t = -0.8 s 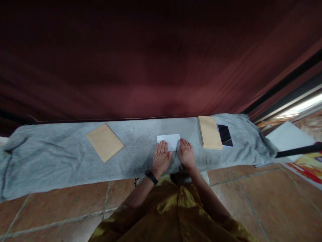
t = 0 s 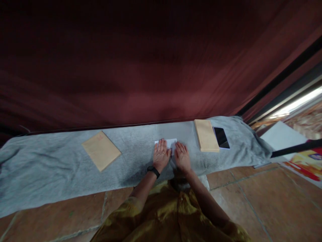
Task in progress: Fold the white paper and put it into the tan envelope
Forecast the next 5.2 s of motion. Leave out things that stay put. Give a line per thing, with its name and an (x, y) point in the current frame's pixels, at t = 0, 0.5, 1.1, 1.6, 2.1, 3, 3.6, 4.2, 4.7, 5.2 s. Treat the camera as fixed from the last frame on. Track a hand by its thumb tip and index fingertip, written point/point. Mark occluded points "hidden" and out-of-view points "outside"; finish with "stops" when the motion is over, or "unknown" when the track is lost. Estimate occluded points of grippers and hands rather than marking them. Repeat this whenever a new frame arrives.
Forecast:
left hand: (168, 151)/(166, 142) (166, 151)/(166, 142) (163, 150)/(158, 141) (163, 150)/(157, 142) (163, 151)/(156, 142) (166, 159)/(164, 149) (168, 167)/(166, 156) (168, 167)/(167, 157) (168, 167)/(166, 158) (168, 165)/(167, 155)
right hand: (176, 151)/(174, 145) (168, 149)/(167, 142) (170, 147)/(171, 140) (170, 147)/(172, 140) (170, 147)/(172, 139) (171, 154)/(171, 146) (180, 169)/(174, 160) (167, 159)/(162, 153) (158, 151)/(155, 146) (171, 155)/(170, 147)

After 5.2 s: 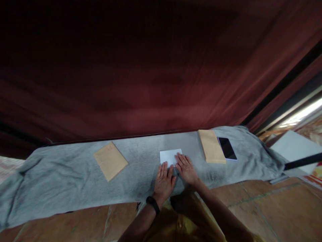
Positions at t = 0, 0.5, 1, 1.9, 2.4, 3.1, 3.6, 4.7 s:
left hand: (174, 176)/(172, 165) (170, 160)/(166, 152) unknown
right hand: (176, 165)/(175, 157) (177, 165)/(176, 156) (177, 165)/(176, 156) (178, 159)/(172, 157) (182, 164)/(181, 156) (178, 162)/(177, 154) (180, 159)/(178, 159) (181, 160)/(179, 156)

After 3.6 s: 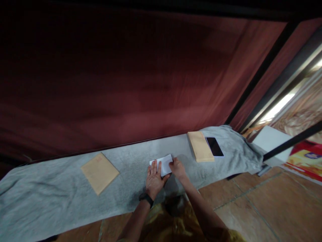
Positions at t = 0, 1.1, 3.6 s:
tan envelope: (100, 173) (100, 173) (139, 183)
left hand: (168, 175)/(161, 163) (153, 174)/(153, 166) (146, 197)/(146, 171)
right hand: (172, 163)/(170, 162) (173, 163)/(171, 160) (160, 177)/(156, 176)

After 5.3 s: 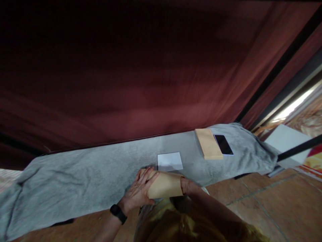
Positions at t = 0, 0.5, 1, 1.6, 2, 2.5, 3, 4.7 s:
tan envelope: (159, 184) (162, 191) (154, 182) (140, 173) (139, 173) (139, 173) (142, 172) (154, 169)
left hand: (153, 203)/(157, 174) (156, 209)/(159, 178) (152, 194)/(158, 171) (139, 184)/(139, 162) (138, 185)/(139, 163) (139, 185)/(138, 164) (144, 185)/(143, 162) (155, 183)/(156, 159)

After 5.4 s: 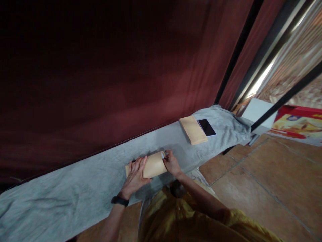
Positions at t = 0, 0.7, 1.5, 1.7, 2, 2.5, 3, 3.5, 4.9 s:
tan envelope: (147, 167) (151, 154) stops
left hand: (150, 178)/(146, 157) (145, 166)/(136, 161) (156, 168)/(150, 159) (151, 168)/(146, 159) (149, 163)/(147, 155) (159, 150)/(156, 143) (164, 172)/(163, 162) (168, 181)/(168, 167) (167, 183)/(167, 173)
right hand: (164, 161)/(163, 156) (165, 157)/(164, 156) (169, 160)/(168, 158) (169, 161)/(165, 157) (165, 167)/(160, 163) (164, 167)/(159, 163) (156, 158)/(151, 155) (150, 152)/(146, 146) (163, 171)/(156, 166)

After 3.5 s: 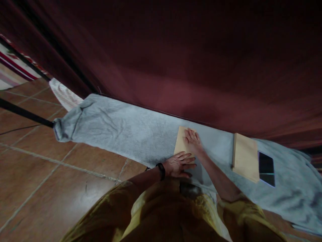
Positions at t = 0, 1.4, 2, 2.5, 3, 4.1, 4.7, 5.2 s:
tan envelope: (185, 146) (185, 146) (185, 146) (185, 146) (185, 146) (185, 146) (186, 144) (196, 139)
left hand: (189, 179)/(196, 167) (186, 178)/(191, 170) (194, 145)/(197, 137) (183, 162)/(187, 154) (178, 160)/(184, 154) (182, 156)/(181, 145) (178, 159)/(180, 150) (196, 160)/(195, 149)
right hand: (185, 139)/(185, 131) (190, 167)/(186, 157) (188, 172)/(187, 161) (191, 163)/(188, 162) (183, 173)/(185, 162) (185, 172)/(187, 162) (186, 171)/(187, 161) (195, 164)/(194, 157)

